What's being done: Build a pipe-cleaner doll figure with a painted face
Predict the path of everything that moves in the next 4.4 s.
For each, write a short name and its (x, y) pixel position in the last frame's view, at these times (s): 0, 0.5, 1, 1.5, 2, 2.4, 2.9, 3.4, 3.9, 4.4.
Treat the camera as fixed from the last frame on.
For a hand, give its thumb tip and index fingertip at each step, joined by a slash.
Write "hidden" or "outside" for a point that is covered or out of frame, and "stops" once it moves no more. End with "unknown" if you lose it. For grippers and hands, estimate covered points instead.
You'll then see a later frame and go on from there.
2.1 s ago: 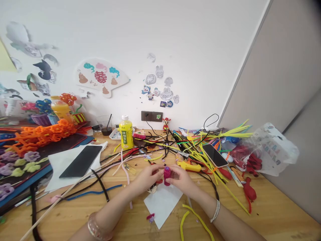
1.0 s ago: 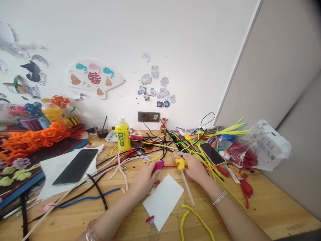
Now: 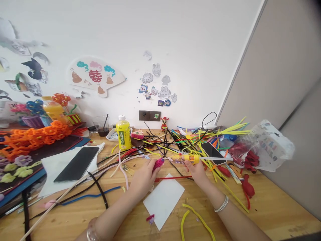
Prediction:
magenta coiled pipe-cleaner doll body: (159, 163) (158, 163) (159, 163) (159, 164) (158, 163) (159, 163) (159, 163) (146, 152) (163, 167) (179, 161)
yellow hot glue gun: (191, 158) (191, 158) (192, 158) (192, 158) (192, 158) (192, 157) (191, 158) (180, 163) (190, 164) (190, 164)
doll head with painted face and colorful headdress: hidden hidden hidden hidden hidden hidden hidden (145, 176) (158, 192) (160, 187)
left hand: (159, 167)/(158, 166) (159, 167)/(159, 166) (159, 167)/(159, 166) (159, 167)/(159, 167) (159, 167)/(159, 167) (159, 167)/(158, 168) (159, 166)/(160, 167) (149, 154)/(150, 154) (166, 171)/(169, 167) (159, 163)/(164, 170)
right hand: (184, 160)/(184, 164) (184, 159)/(182, 164) (185, 159)/(184, 162) (185, 159)/(186, 165) (185, 159)/(185, 164) (186, 159)/(187, 166) (184, 159)/(186, 166) (186, 165)/(183, 159) (169, 170)/(163, 164) (182, 157)/(178, 156)

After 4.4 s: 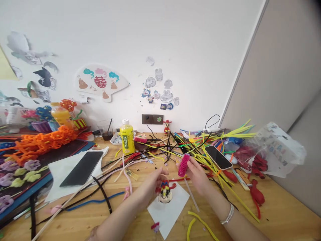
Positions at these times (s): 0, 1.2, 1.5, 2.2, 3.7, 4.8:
magenta coiled pipe-cleaner doll body: (184, 165) (177, 172) (175, 173) stops
doll head with painted face and colorful headdress: (165, 192) (162, 166) (163, 167) (164, 168) stops
left hand: (163, 168)/(169, 174) (163, 169)/(161, 164) (163, 169)/(161, 164) (164, 170)/(163, 164) (164, 169)/(163, 158) (165, 171)/(164, 158)
right hand: (187, 161)/(182, 160) (179, 169)/(176, 169) (177, 174)/(175, 171) stops

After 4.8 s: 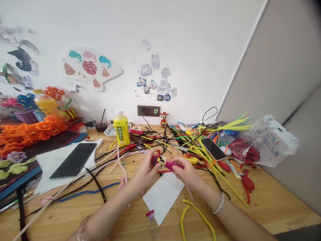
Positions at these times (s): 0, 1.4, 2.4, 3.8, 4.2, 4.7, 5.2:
left hand: (160, 163)/(160, 149) (159, 164)/(158, 151) (156, 164)/(154, 153) (159, 166)/(158, 151) stops

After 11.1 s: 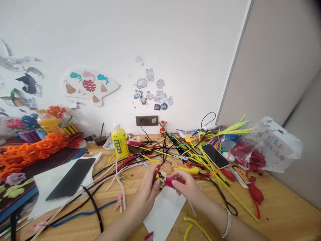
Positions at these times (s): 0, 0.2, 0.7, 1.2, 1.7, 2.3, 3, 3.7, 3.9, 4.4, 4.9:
left hand: (158, 180)/(159, 165) (158, 180)/(160, 166) (161, 184)/(160, 165) (160, 186)/(160, 165) (160, 188)/(160, 165) (157, 189)/(160, 165) (157, 190)/(161, 165) (157, 191)/(162, 166) (157, 191)/(161, 166) (158, 190)/(161, 165) (157, 171)/(154, 160)

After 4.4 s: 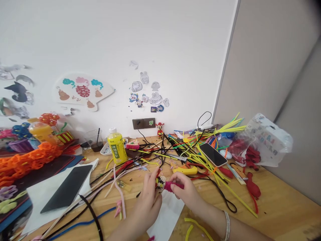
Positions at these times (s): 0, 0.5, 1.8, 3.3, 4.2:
magenta coiled pipe-cleaner doll body: (169, 186) (168, 179) (162, 193) (162, 187) (114, 161)
doll head with painted face and colorful headdress: (160, 183) (156, 176) (154, 174) (153, 171) (107, 152)
left hand: (157, 193)/(160, 168) (155, 174)/(152, 163) (154, 172)/(155, 165) (151, 170)/(152, 162) (110, 153)/(110, 147)
right hand: (171, 186)/(170, 184) (171, 180)/(168, 176) (163, 198)/(160, 185) (162, 193)/(160, 180) (167, 185)/(163, 175)

